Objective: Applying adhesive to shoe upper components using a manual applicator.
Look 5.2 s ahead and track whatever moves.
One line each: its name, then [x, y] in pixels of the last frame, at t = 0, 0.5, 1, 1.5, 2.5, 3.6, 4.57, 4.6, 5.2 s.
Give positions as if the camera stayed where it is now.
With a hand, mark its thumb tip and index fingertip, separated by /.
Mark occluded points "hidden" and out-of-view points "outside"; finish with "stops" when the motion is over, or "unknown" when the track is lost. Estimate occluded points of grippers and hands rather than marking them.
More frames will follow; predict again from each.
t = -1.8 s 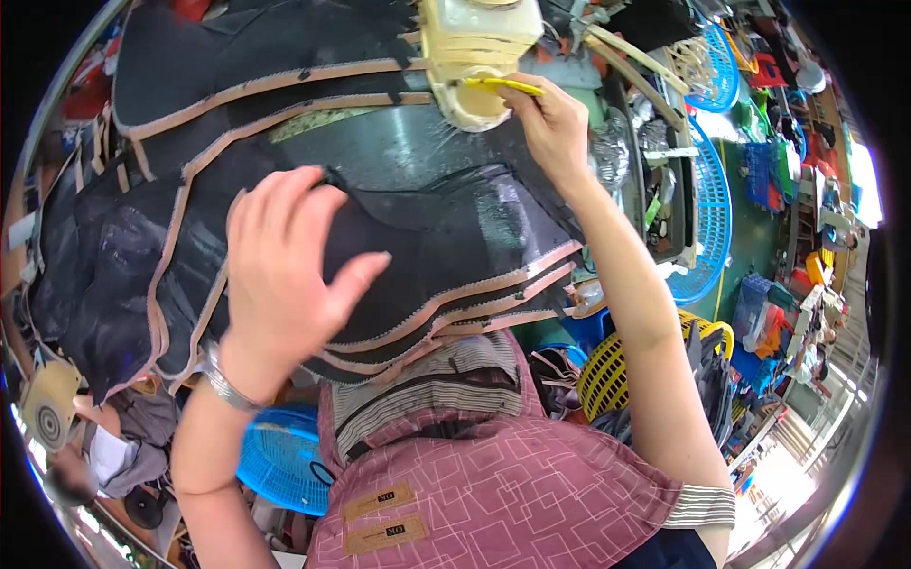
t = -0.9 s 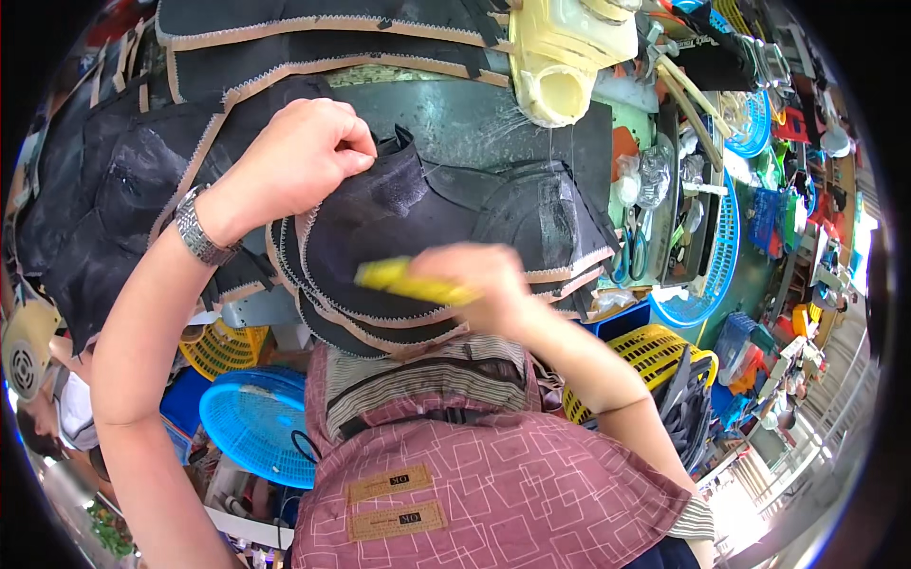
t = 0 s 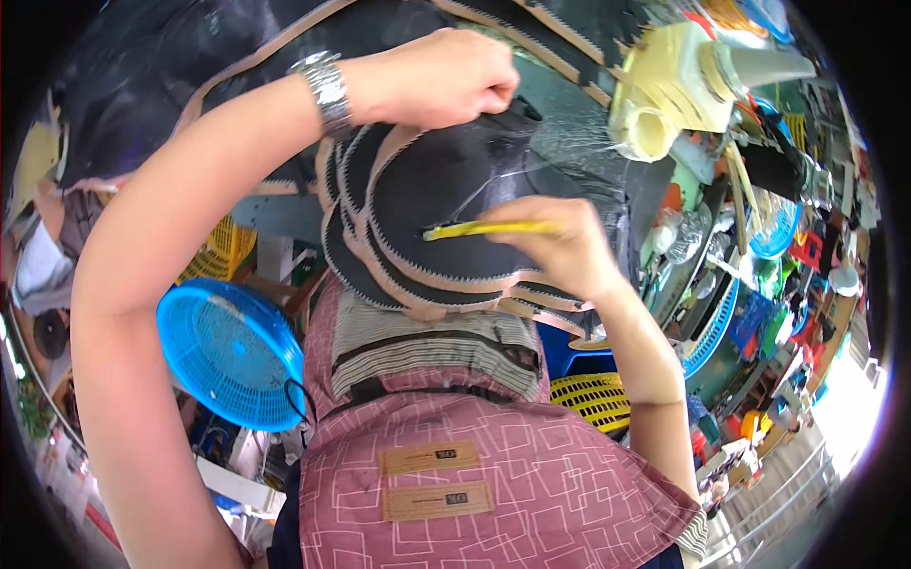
yellow glue brush: [487, 228] [472, 275] [709, 158] [491, 219] [578, 274] [654, 171] [640, 282] [658, 280] [644, 175]
black shoe upper with tan trim: [481, 202] [481, 204] [529, 213] [495, 228] [517, 215] hidden hidden hidden hidden
black shoe upper with tan trim: hidden hidden hidden hidden hidden [500, 213] [500, 213] [507, 215] [501, 247]
left hand: [493, 103]/[482, 93] [493, 107]/[484, 98] [477, 136]/[472, 127] [469, 124]/[466, 117] [496, 134]/[499, 120] [530, 267]/[578, 237] [526, 260]/[561, 240] [530, 263]/[562, 245] [499, 159]/[505, 140]
right hand: [530, 210]/[514, 195] [503, 252]/[470, 242] [705, 164]/[698, 159] [537, 234]/[517, 219] [604, 276]/[599, 268] [685, 178]/[669, 171] [661, 251]/[651, 258] [680, 256]/[668, 259] [667, 176]/[654, 176]

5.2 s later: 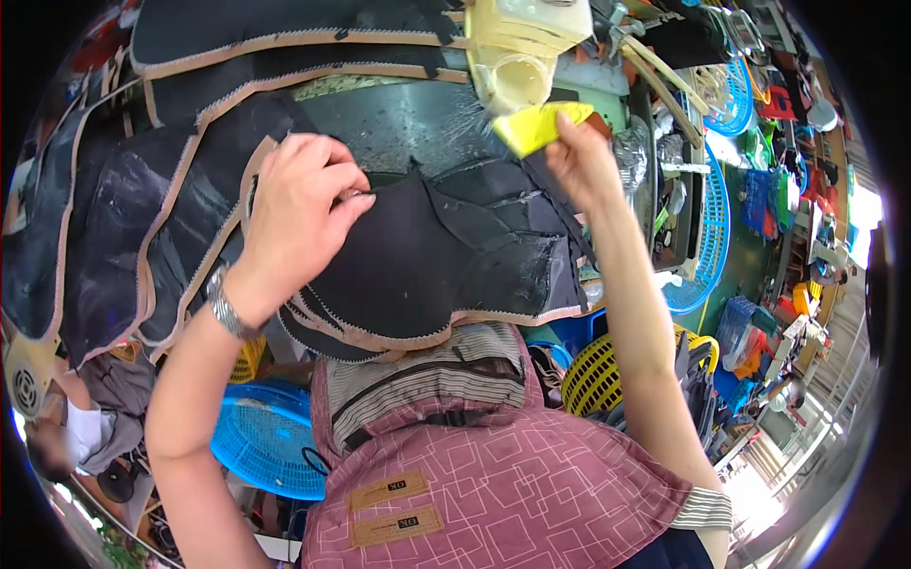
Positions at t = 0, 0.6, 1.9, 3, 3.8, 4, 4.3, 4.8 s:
yellow glue brush: [538, 127] [459, 238] [530, 114] [460, 223] [537, 299] [644, 207] [582, 171] [584, 95]
black shoe upper with tan trim: [427, 270] [419, 268] [416, 256] [412, 259] [421, 262] [218, 256] hidden [44, 213]
left hand: [361, 206]/[356, 188] [347, 197]/[341, 197] [335, 176]/[332, 169] [329, 184]/[329, 175] [323, 216]/[314, 208] [49, 292]/[40, 271] unknown
right hand: [562, 114]/[550, 121] [466, 254]/[459, 237] [553, 105]/[541, 108] [503, 237]/[481, 227] [549, 297]/[539, 287] [650, 210]/[640, 196] [598, 169]/[587, 161] [589, 100]/[584, 102]

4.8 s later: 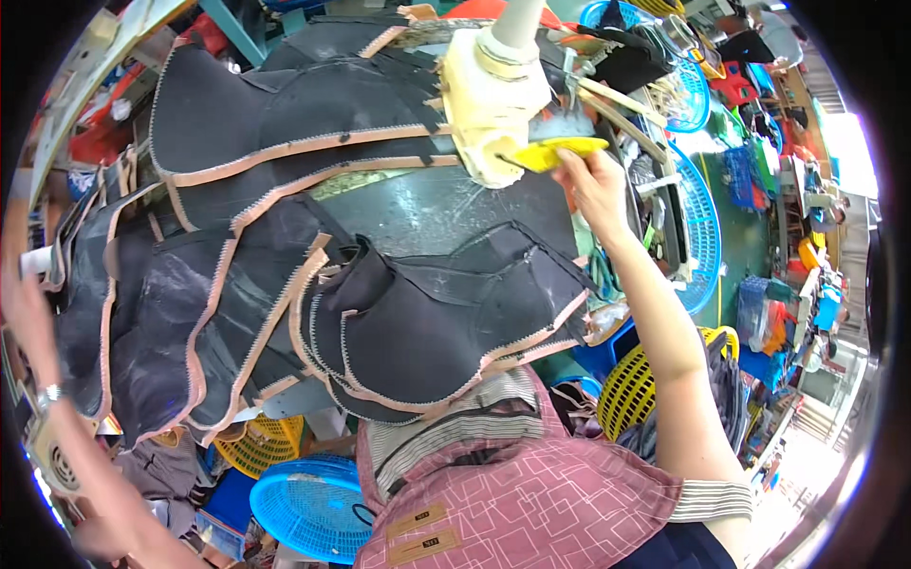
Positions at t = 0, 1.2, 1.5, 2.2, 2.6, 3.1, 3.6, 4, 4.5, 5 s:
yellow glue brush: [555, 152] [547, 243] [536, 224] [536, 236] [556, 280] [602, 266] [538, 161] [450, 308] [384, 366] [483, 343]
left hand: [37, 263]/[27, 238] [473, 327]/[481, 280] [487, 310]/[483, 280] [491, 299]/[483, 281] [493, 299]/[484, 282] [502, 300]/[490, 285] [360, 313]/[354, 298] [363, 298]/[359, 294] [356, 301]/[352, 297] [446, 314]/[454, 292]
right hand: [560, 156]/[556, 158] [528, 245]/[551, 242] [531, 215]/[548, 219] [529, 230]/[541, 241] [561, 270]/[562, 273] [606, 250]/[596, 255] [552, 147]/[543, 154] [454, 321]/[448, 306] [407, 372]/[385, 361] [492, 356]/[486, 337]

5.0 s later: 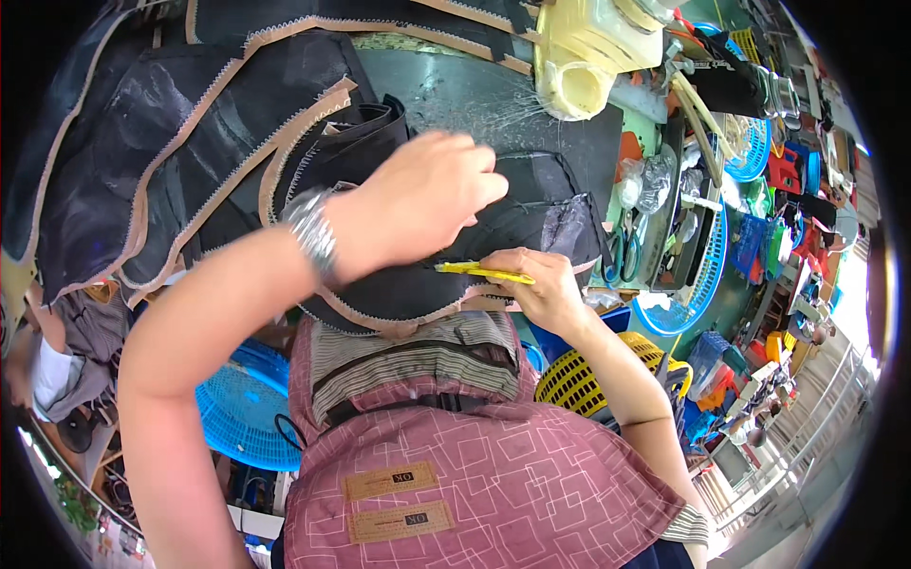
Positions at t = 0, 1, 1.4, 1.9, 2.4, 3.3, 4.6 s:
yellow glue brush: [484, 272] [522, 265] [634, 117] [562, 162] [397, 294] [493, 201] [651, 128]
black shoe upper with tan trim: [448, 242] [448, 242] [448, 242] [448, 242] [434, 228] [431, 240] [99, 186]
left hand: [459, 222]/[479, 201] outside [224, 343]/[225, 342] [229, 273]/[224, 252] [337, 189]/[344, 172] [354, 168]/[361, 157] unknown
right hand: [488, 291]/[491, 266] [527, 274]/[523, 261] [638, 127]/[633, 118] [579, 165]/[567, 157] [405, 295]/[392, 293] [506, 187]/[493, 180] [662, 137]/[653, 128]

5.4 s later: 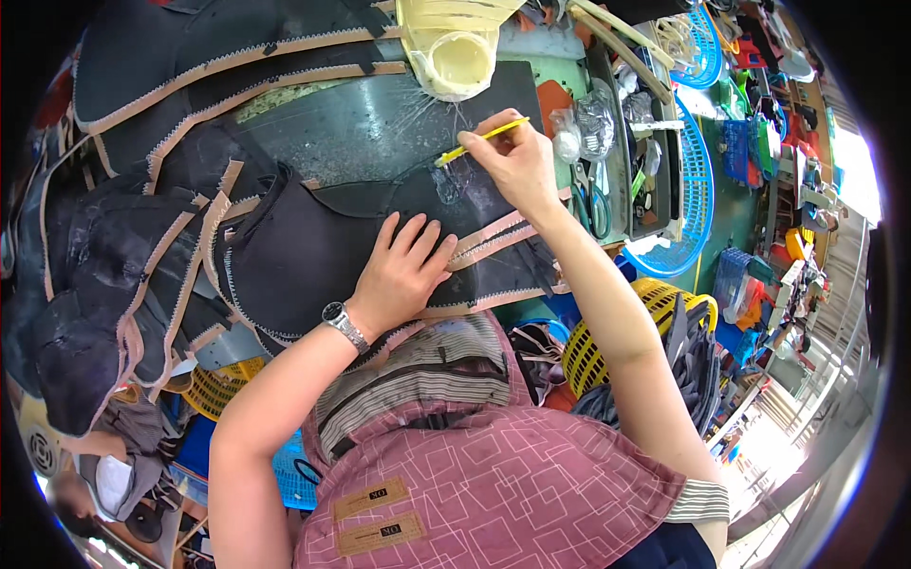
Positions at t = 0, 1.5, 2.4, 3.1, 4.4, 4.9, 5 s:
yellow glue brush: [481, 139] [360, 172] [350, 252] [319, 309] [458, 259] [269, 310] [282, 312]
left hand: [440, 277]/[452, 241] [284, 224]/[274, 215] [299, 178]/[307, 185] [303, 191]/[305, 186] stops
right hand: [460, 138]/[481, 136] [350, 179]/[371, 169] [356, 271]/[346, 250] [359, 316]/[326, 306] [489, 259]/[463, 251] [311, 309]/[280, 307] [320, 314]/[289, 312]

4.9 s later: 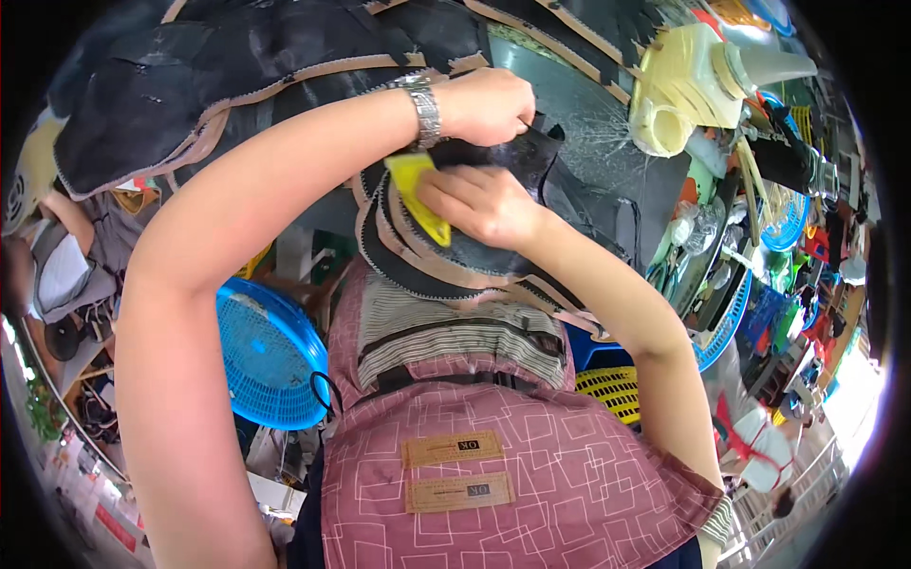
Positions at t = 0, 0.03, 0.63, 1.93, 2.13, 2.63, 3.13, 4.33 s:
yellow glue brush: [417, 196] [429, 206] [730, 230] [645, 212] [622, 270] [696, 209] [616, 175] [710, 171]
black shoe upper with tan trim: [498, 206] [499, 197] outside [158, 15] stops
black shoe upper with tan trim: hidden hidden [531, 200] [531, 200] [531, 200] [531, 200] [509, 191] [499, 209]
right hand: [456, 222]/[438, 200] [460, 232]/[441, 211] [743, 244]/[740, 228] [632, 212]/[638, 216] [622, 251]/[630, 254] [704, 216]/[694, 212] [631, 177]/[619, 170] [710, 176]/[703, 174]

